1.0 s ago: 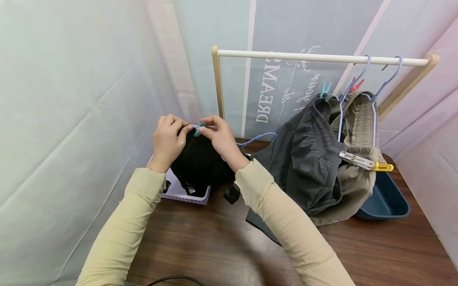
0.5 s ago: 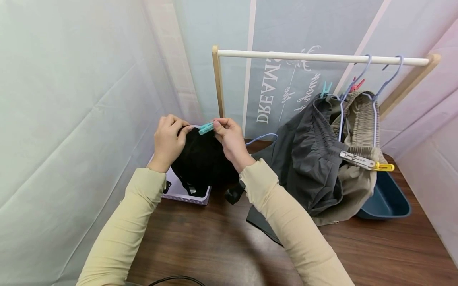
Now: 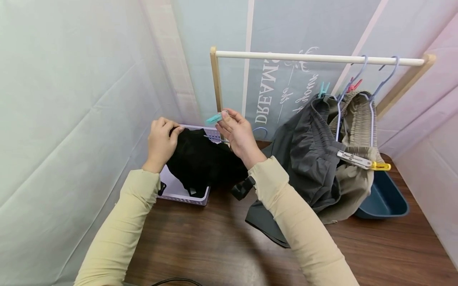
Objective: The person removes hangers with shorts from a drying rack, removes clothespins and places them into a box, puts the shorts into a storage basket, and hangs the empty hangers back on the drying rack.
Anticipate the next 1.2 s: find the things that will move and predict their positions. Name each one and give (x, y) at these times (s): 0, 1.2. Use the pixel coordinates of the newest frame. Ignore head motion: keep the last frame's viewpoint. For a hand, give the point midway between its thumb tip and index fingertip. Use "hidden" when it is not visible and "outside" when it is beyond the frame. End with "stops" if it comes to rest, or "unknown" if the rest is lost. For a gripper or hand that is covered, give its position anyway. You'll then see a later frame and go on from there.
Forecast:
teal clothespin: (214, 119) (268, 98)
light blue wire hanger: (259, 132) (205, 128)
left hand: (183, 127) (142, 134)
right hand: (227, 110) (284, 89)

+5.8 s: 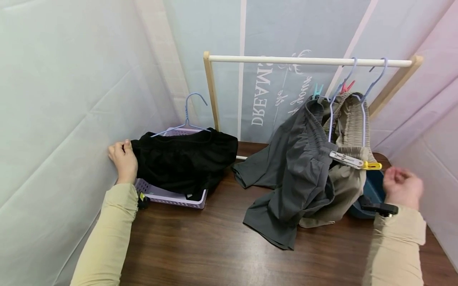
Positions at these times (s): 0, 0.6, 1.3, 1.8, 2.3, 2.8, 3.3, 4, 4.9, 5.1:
light blue wire hanger: (187, 126) (187, 124) (188, 125) (196, 130) (207, 136) (209, 136) (207, 139) stops
left hand: (128, 144) (128, 144) (126, 143) (130, 139) (139, 136) (136, 136) (129, 143) (144, 135) (130, 144) (128, 145)

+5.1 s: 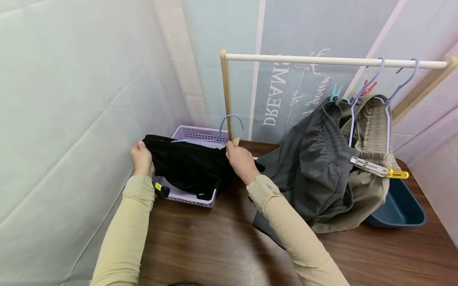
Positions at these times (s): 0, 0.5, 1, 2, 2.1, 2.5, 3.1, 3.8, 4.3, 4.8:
black shorts: (192, 166) (189, 166) (191, 166) (194, 170) (194, 170) (195, 172) (195, 173) stops
light blue wire hanger: (218, 141) (214, 139) (212, 137) (209, 121) (207, 122) (200, 129) (200, 126) (184, 116) (164, 118) (155, 113)
right hand: (232, 150) (229, 150) (224, 150) (210, 135) (209, 136) (205, 140) (210, 138) (211, 142) (212, 149) (212, 162)

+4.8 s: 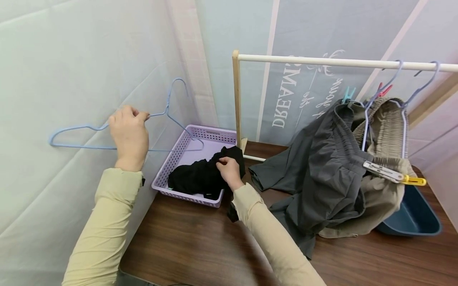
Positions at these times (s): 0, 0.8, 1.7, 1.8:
light blue wire hanger: (166, 112) (175, 112) (208, 118) (210, 119)
left hand: (147, 112) (154, 115) (196, 130) (196, 130)
right hand: (220, 162) (222, 169) (285, 112) (285, 112)

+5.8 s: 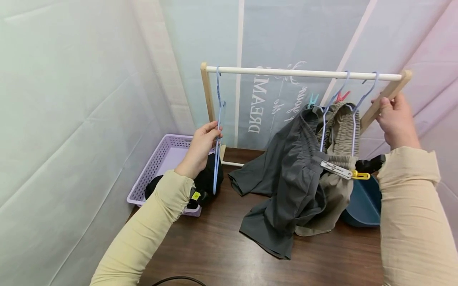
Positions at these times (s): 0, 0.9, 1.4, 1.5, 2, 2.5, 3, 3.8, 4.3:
light blue wire hanger: (325, 113) (325, 113) (325, 113) (325, 113) (325, 113) (323, 113) (317, 111) (294, 103) (283, 103)
dark gray shorts: (289, 178) (289, 178) (289, 178) (289, 178) (289, 178) (290, 192) (283, 189) (277, 180) (270, 173)
white clothespin: (336, 169) (336, 169) (336, 169) (336, 169) (336, 169) (335, 169) (312, 168) (274, 167) (256, 172)
teal clothespin: (313, 100) (313, 100) (313, 100) (313, 100) (313, 100) (312, 101) (314, 102) (312, 92) (312, 86)
left hand: (222, 124) (262, 119) (305, 142) (311, 146) (322, 141) (329, 143) (317, 138) (284, 133) (268, 131)

